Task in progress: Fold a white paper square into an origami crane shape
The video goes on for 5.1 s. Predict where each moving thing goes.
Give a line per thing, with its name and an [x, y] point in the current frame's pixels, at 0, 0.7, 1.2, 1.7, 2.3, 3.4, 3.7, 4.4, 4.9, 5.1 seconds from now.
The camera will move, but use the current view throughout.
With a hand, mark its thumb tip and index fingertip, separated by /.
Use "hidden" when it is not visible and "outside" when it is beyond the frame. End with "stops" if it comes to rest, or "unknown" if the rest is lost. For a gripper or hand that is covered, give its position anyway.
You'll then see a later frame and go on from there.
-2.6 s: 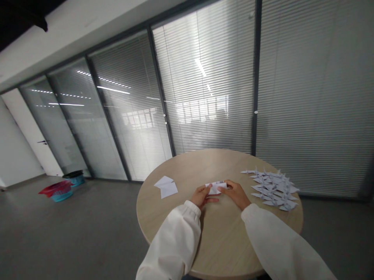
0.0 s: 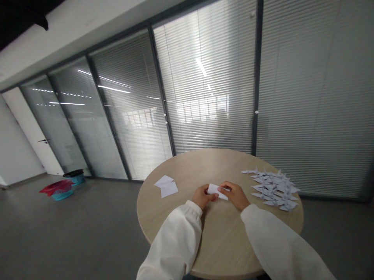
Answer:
left hand: [220, 197]/[217, 192] [215, 188]/[212, 187] [213, 185]/[210, 187] [210, 183]/[209, 186] [211, 183]/[211, 188] [214, 187]/[213, 194] [213, 187]/[214, 194] [213, 185]/[213, 191] stops

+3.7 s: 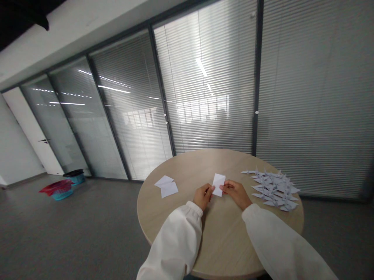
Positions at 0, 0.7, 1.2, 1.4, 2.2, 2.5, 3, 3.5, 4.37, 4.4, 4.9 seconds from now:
white paper square with printed text: [219, 185] [216, 189] [215, 192] [214, 193] [213, 196] [215, 192] [216, 190] [214, 187] [219, 191] stops
left hand: [214, 187]/[214, 195] [213, 185]/[214, 192] [212, 185]/[212, 190] [212, 185]/[211, 191] [211, 185]/[210, 190] [210, 184]/[211, 182] [213, 187]/[213, 190] [213, 188]/[210, 185] [221, 197]/[219, 193] stops
right hand: [221, 187]/[221, 188] [219, 190]/[218, 192] [217, 194]/[217, 194] [217, 195]/[217, 196] [216, 200]/[215, 199] [217, 195]/[216, 195] [219, 191]/[218, 182] [216, 199]/[215, 194] [219, 190]/[219, 186] [219, 190]/[219, 187] [219, 190]/[219, 191]

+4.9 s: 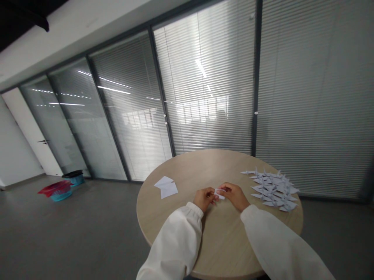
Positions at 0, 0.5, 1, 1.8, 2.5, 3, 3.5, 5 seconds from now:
left hand: [219, 196]/[219, 196] [217, 196]/[219, 196] [214, 190]/[215, 187] [213, 189]/[214, 186] [214, 187]/[216, 190] stops

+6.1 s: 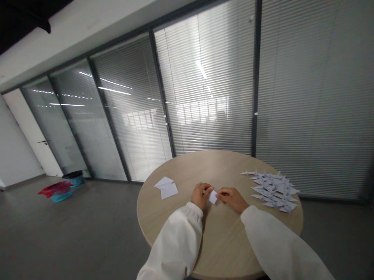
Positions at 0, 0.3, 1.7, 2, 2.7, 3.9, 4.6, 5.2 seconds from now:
left hand: [212, 188]/[212, 190] [213, 189]/[215, 192] [215, 191]/[218, 193] [214, 187]/[217, 194] [213, 188]/[212, 190] [215, 188]/[221, 197] [213, 187]/[225, 196] [215, 189]/[221, 194]
right hand: [216, 195]/[218, 200] [217, 195]/[221, 200] [221, 188]/[220, 191] [220, 188]/[219, 190] [218, 192]/[218, 196] [217, 195]/[217, 196] [218, 191]/[220, 195] [218, 191]/[217, 193]

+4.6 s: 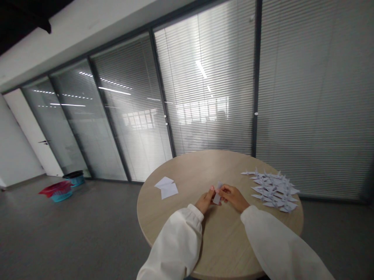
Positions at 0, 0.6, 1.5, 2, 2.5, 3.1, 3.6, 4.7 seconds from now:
left hand: [213, 187]/[225, 196] [216, 189]/[221, 194] [214, 190]/[212, 187] [209, 187]/[212, 187] [216, 192]/[214, 188] [215, 190]/[215, 191] [215, 191]/[215, 191] [213, 187]/[211, 190]

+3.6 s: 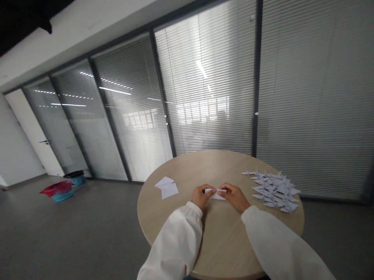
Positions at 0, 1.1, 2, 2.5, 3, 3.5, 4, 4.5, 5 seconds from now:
left hand: [216, 190]/[215, 191] [213, 187]/[211, 190] [203, 182]/[201, 187] [208, 184]/[205, 189] [211, 183]/[212, 189] [215, 191]/[215, 191] [213, 187]/[213, 188] [212, 187]/[213, 187] [210, 184]/[213, 189]
right hand: [219, 193]/[220, 193] [219, 191]/[219, 193] [222, 189]/[220, 186] [218, 201]/[215, 192] [221, 188]/[220, 192] [221, 192]/[219, 187] [220, 192]/[220, 179] [222, 188]/[220, 183] [222, 190]/[216, 185]

